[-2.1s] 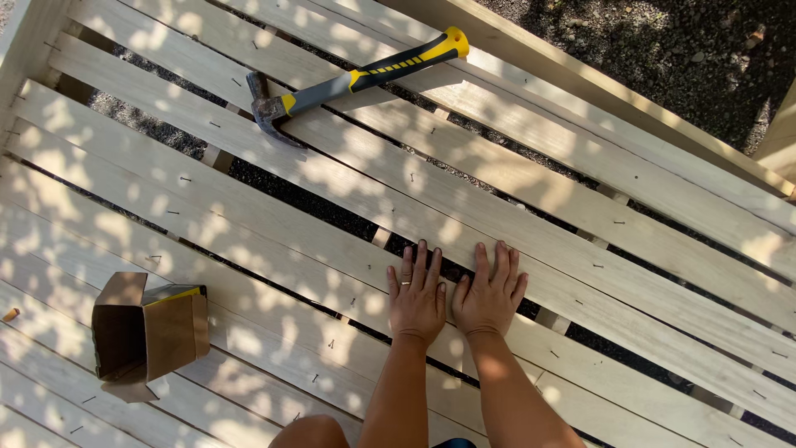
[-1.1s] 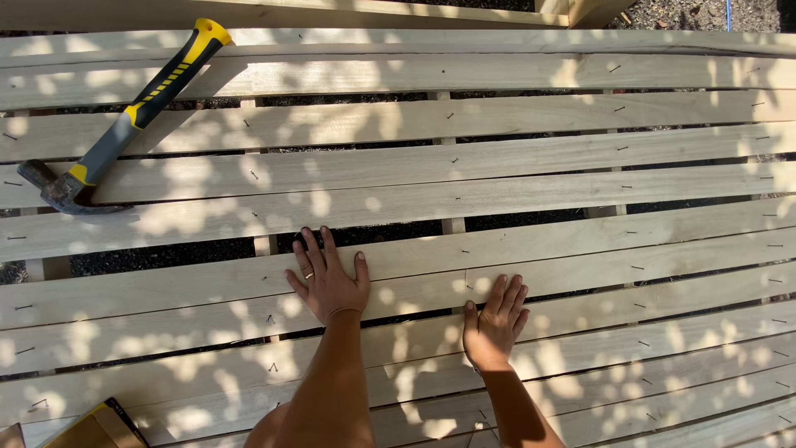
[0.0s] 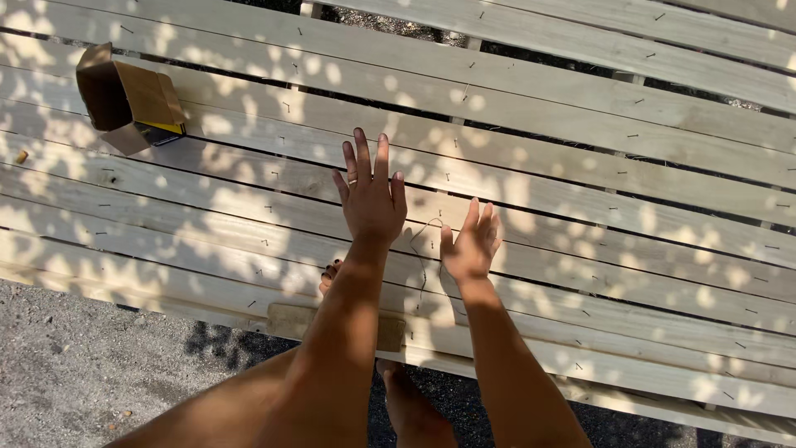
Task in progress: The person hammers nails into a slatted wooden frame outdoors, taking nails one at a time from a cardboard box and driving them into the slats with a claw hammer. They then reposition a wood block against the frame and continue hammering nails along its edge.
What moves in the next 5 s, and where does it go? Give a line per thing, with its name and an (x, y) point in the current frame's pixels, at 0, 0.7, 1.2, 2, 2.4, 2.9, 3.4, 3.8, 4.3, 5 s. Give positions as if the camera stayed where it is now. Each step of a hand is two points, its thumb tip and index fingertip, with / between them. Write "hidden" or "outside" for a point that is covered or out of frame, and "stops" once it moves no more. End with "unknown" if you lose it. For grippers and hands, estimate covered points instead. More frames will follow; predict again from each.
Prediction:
short wood block: (333, 326) (332, 324) (379, 308) (551, 361) (734, 297) (606, 299) (301, 274) (282, 168) (303, 108) (328, 62)
left hand: (400, 167)/(383, 128) (376, 248)/(370, 214) (379, 267)/(366, 226) (473, 268)/(462, 219) (574, 227)/(569, 194) (505, 229)/(505, 204) (326, 237)/(349, 215) (259, 208)/(257, 189) (259, 154)/(253, 133) (238, 10)/outside
right hand: (439, 221)/(477, 187) (364, 335)/(371, 290) (395, 298)/(430, 279) (480, 293)/(555, 275) (590, 246)/(614, 221) (518, 233)/(511, 204) (323, 229)/(344, 222) (302, 176)/(342, 160) (304, 138)/(358, 126) (333, 120)/(386, 103)

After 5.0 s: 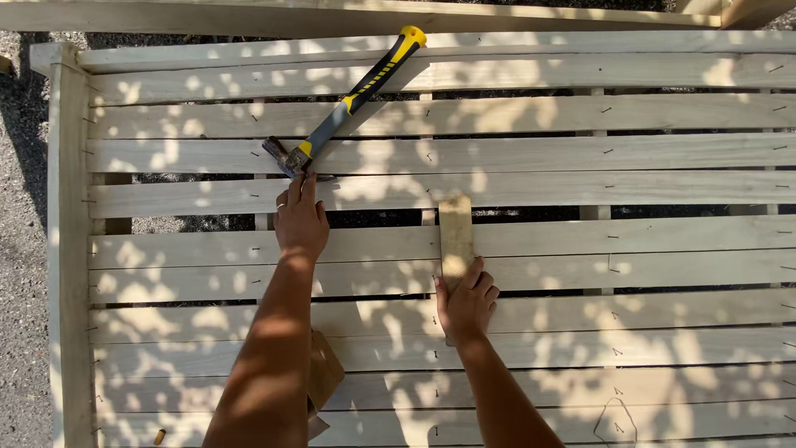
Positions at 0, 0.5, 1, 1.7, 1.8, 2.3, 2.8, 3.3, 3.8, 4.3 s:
yellow and black claw hammer: (343, 109) (351, 117) (388, 265) (490, 446) outside (529, 389) (528, 368) stops
short wood block: (458, 259) (455, 253) (482, 293) (559, 403) (570, 411) (645, 427) (636, 390) stops
left hand: (324, 199)/(317, 167) (327, 183)/(320, 179) (343, 279)/(354, 309) (455, 437)/outside (465, 443)/outside (504, 391)/(497, 408) (523, 411)/(479, 409) (511, 389)/(474, 370) (516, 376)/(487, 354) (501, 376)/(473, 354)
right hand: (433, 276)/(484, 249) (433, 280)/(482, 256) (455, 299)/(495, 263) (542, 406)/(579, 361) (553, 412)/(586, 368) (616, 403)/(634, 369) (611, 384)/(652, 363) (599, 382)/(654, 360) (610, 365)/(647, 353) (605, 381)/(633, 360)

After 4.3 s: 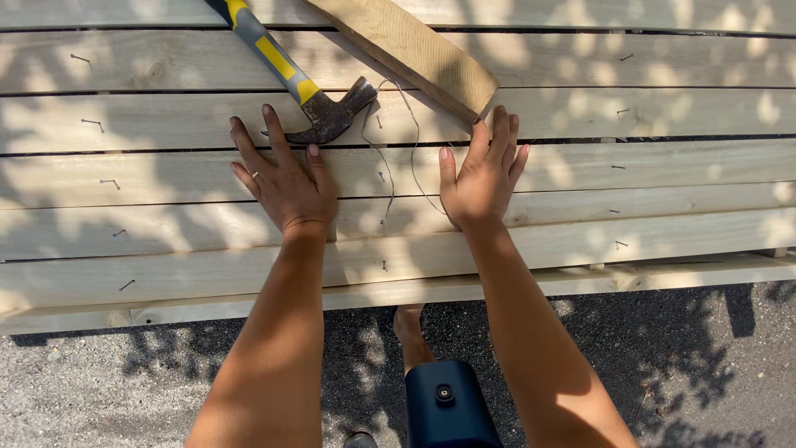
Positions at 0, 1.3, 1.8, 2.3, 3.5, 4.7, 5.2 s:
long pale wooden slat: (381, 172) (383, 168) (383, 182) (380, 179) (387, 106) (380, 105) (380, 105)
long pale wooden slat: (382, 217) (382, 217) (382, 217) (382, 217) (382, 217) (385, 154) (381, 158)
left hand: (312, 146)/(265, 109) (308, 188)/(263, 157) (321, 196)/(283, 170) (458, 213)/(452, 176) (548, 135)/(535, 107) (500, 221)/(493, 203) (481, 251)/(457, 225)
right hand: (446, 153)/(480, 121) (490, 193)/(505, 175) (489, 188)/(504, 175) (477, 193)/(487, 178) (582, 145)/(587, 168) (516, 194)/(509, 193) (480, 234)/(491, 241)

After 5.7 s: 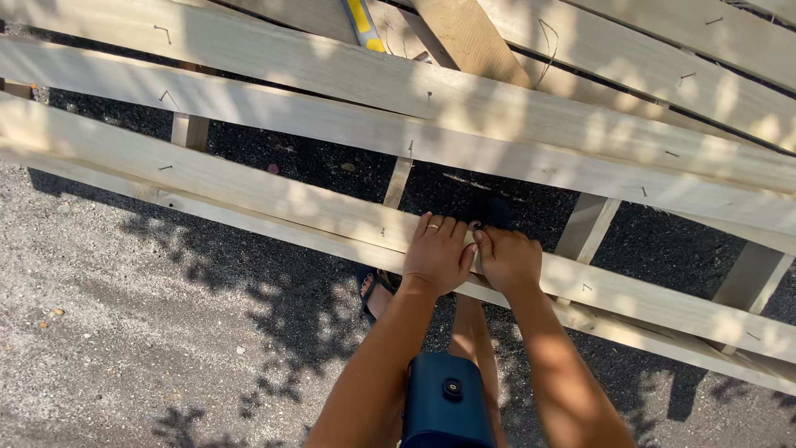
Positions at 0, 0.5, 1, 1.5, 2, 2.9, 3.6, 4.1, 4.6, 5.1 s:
yellow and black claw hammer: (358, 15) (358, 15) (358, 15) (358, 15) (358, 15) (358, 15) outside outside (621, 117) outside
long pale wooden slat: (383, 228) (378, 226) (374, 226) (408, 236) (413, 240) (387, 227) stops
left hand: (472, 247)/(463, 230) (451, 244)/(445, 225) (460, 257)/(471, 225) (584, 301)/(583, 264) (577, 298)/(576, 272) (503, 220)/(515, 196) (353, 53)/(316, 44) outside (545, 134)/(552, 119) (733, 329)/(752, 323)
right hand: (479, 234)/(482, 240) (525, 283)/(554, 258) (555, 284)/(584, 259) (587, 300)/(608, 270) (581, 296)/(593, 279) (573, 264)/(591, 242) (488, 155)/(504, 124) (485, 160)/(502, 129) (753, 217)/(751, 206) (748, 371)/(733, 356)

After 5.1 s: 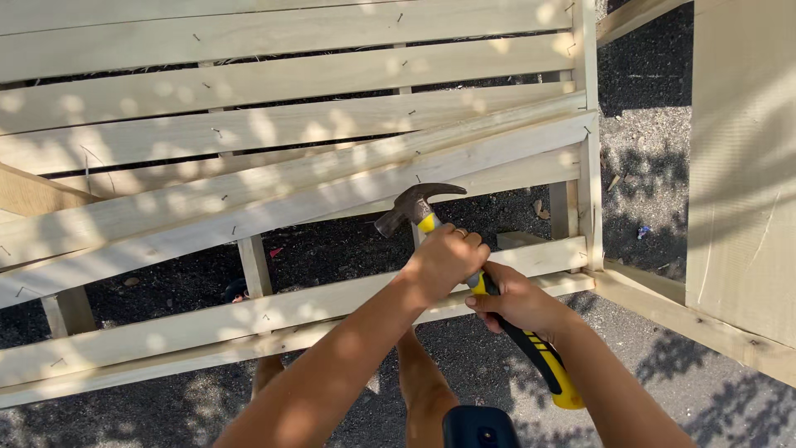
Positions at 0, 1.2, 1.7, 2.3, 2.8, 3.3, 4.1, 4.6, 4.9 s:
yellow and black claw hammer: (479, 284) (642, 256) (636, 252) (643, 246) (634, 278) (629, 304) (626, 309) (573, 345) (562, 341)
long pale wooden slat: (56, 358) (234, 326) (235, 324) (238, 323) (239, 321) (241, 321) (234, 324) (225, 327) (216, 329)
left hand: (461, 264)/(471, 253) (494, 271)/(496, 240) (491, 271)/(493, 242) (495, 265)/(495, 241) (514, 300)/(506, 244) (536, 282)/(531, 239) (533, 292)/(530, 248) (521, 295)/(517, 251) (514, 300)/(508, 253)
right hand: (467, 298)/(468, 287) (594, 240)/(618, 261) (590, 237)/(613, 254) (597, 238)/(623, 257) (594, 270)/(608, 277) (590, 285)/(607, 281) (595, 290)/(612, 295) (561, 330)/(552, 334) (553, 333)/(538, 340)

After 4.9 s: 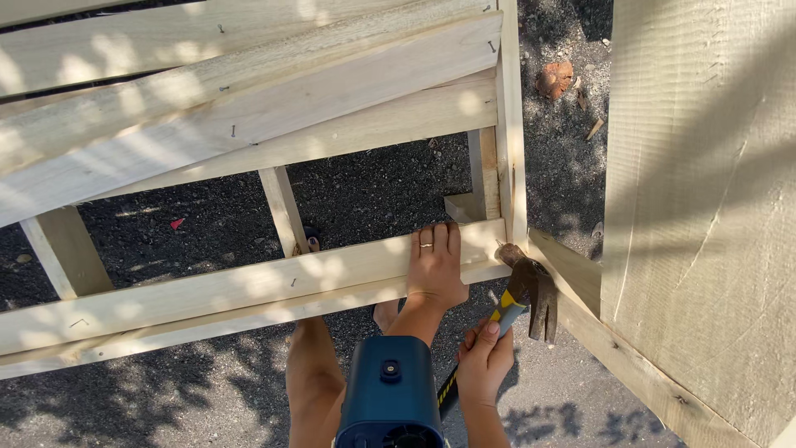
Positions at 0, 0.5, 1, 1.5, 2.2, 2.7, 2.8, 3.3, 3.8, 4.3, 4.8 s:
yellow and black claw hammer: (488, 336) (475, 326) (467, 326) (474, 356) (480, 360) (480, 352) (469, 330) (474, 335) (475, 343) (454, 318) (405, 290)
long pale wooden slat: (80, 320) (75, 320) (76, 320) (76, 321) (76, 321) (77, 320) (75, 321) (76, 321) (77, 321) (80, 321) (351, 268)
left hand: (457, 278)/(449, 222) (446, 282)/(437, 225) (446, 280)/(435, 224) (450, 283)/(438, 224) (445, 280)/(437, 224) (446, 280)/(436, 225) (446, 280)/(436, 224) (446, 280)/(436, 224) (446, 277)/(435, 226) (434, 292)/(430, 226) (405, 199)/(445, 162)
right hand: (494, 319)/(479, 325) (478, 320)/(462, 326) (468, 324)/(453, 330) (481, 336)/(463, 337) (481, 340)/(464, 344) (480, 333)/(466, 336) (467, 323)/(457, 335) (479, 323)/(460, 337) (472, 326)/(460, 336) (455, 310)/(436, 315) (429, 279)/(406, 279)

